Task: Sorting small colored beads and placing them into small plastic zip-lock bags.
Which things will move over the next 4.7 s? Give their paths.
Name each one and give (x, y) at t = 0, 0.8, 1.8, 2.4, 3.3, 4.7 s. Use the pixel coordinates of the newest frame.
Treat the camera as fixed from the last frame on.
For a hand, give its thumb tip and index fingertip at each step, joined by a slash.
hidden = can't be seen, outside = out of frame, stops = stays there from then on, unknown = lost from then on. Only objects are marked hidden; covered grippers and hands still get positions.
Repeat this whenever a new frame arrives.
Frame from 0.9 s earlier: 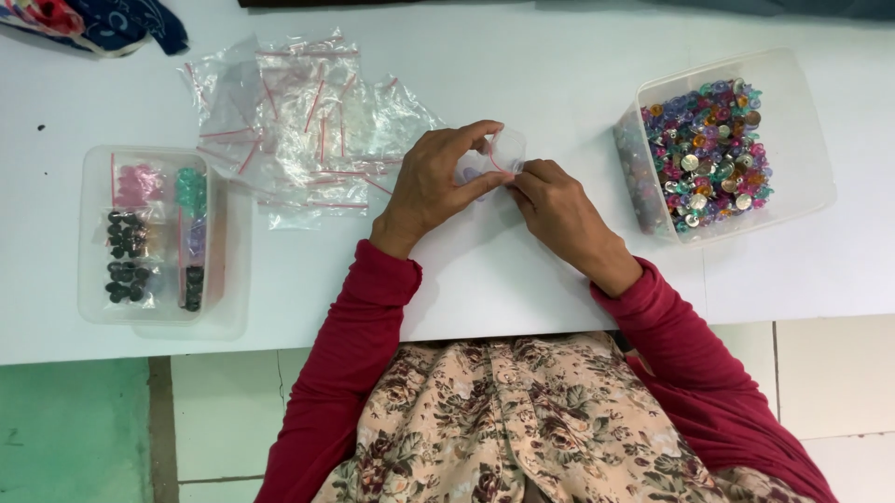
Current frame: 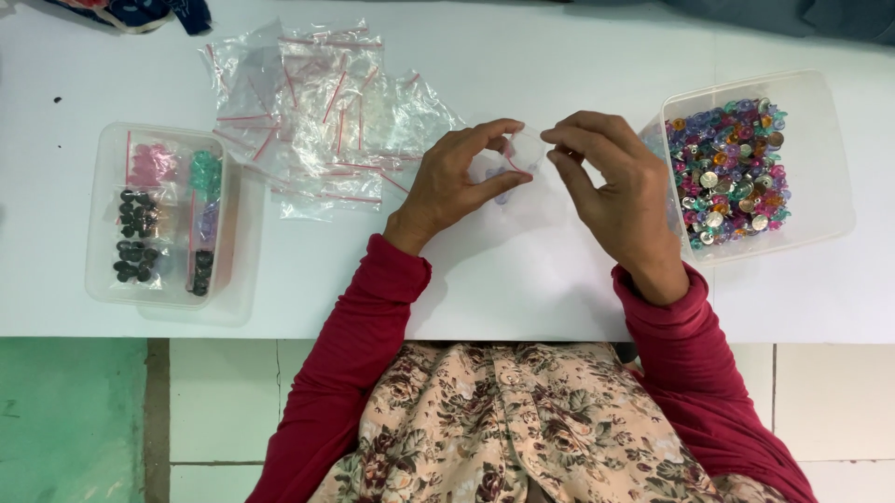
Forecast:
small zip-lock bag of purple beads: (506, 168) (500, 156) (510, 160) (526, 140) (524, 158) (527, 171)
left hand: (529, 181)/(521, 126) (521, 177)/(511, 125) (529, 167)/(498, 142) (513, 163)/(509, 165) (516, 183)/(513, 133) (507, 171)/(507, 171)
right hand: (556, 149)/(545, 134) (565, 140)/(558, 129) (503, 178)/(505, 183) (524, 163)/(522, 159) (527, 167)/(533, 159) (526, 173)/(543, 179)

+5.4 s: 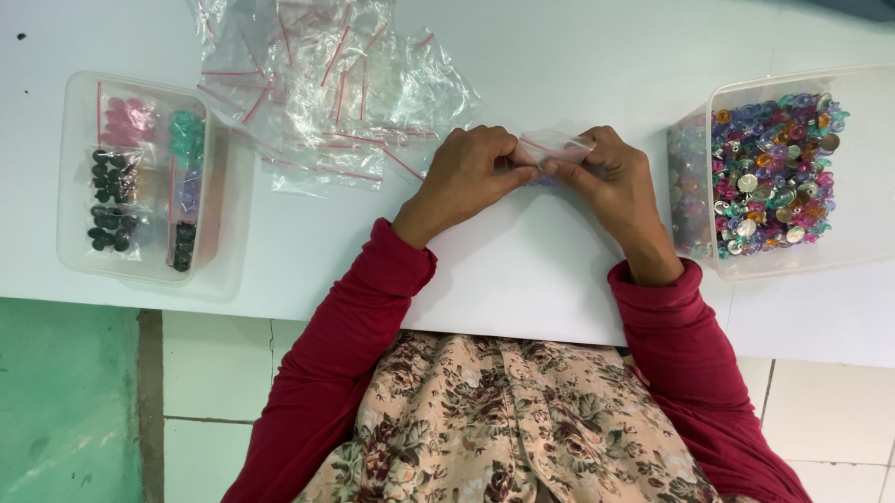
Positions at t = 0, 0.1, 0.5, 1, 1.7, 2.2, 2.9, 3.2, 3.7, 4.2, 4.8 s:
small zip-lock bag of purple beads: (550, 158) (552, 149) (553, 147) (547, 150) (555, 166) (554, 174) (549, 176) (546, 165) (546, 162) (549, 166) (555, 165)
left hand: (536, 174)/(523, 171) (537, 171)/(529, 173) (549, 173)/(544, 171) (543, 171)/(532, 169) (551, 189)/(540, 183) (554, 195)/(539, 188) (542, 156)/(543, 148) (531, 142)/(532, 138) (529, 137)/(529, 134) (531, 143)/(531, 141) (538, 145)/(535, 150)
right hand: (549, 163)/(562, 176) (557, 153)/(562, 167) (560, 148)/(555, 153) (546, 164)/(552, 160) (542, 169)/(547, 164) (548, 167)/(555, 160) (543, 171)/(552, 161) (567, 157)/(575, 135) (579, 142)/(585, 138) (581, 145)/(588, 144) (587, 144)/(584, 131)

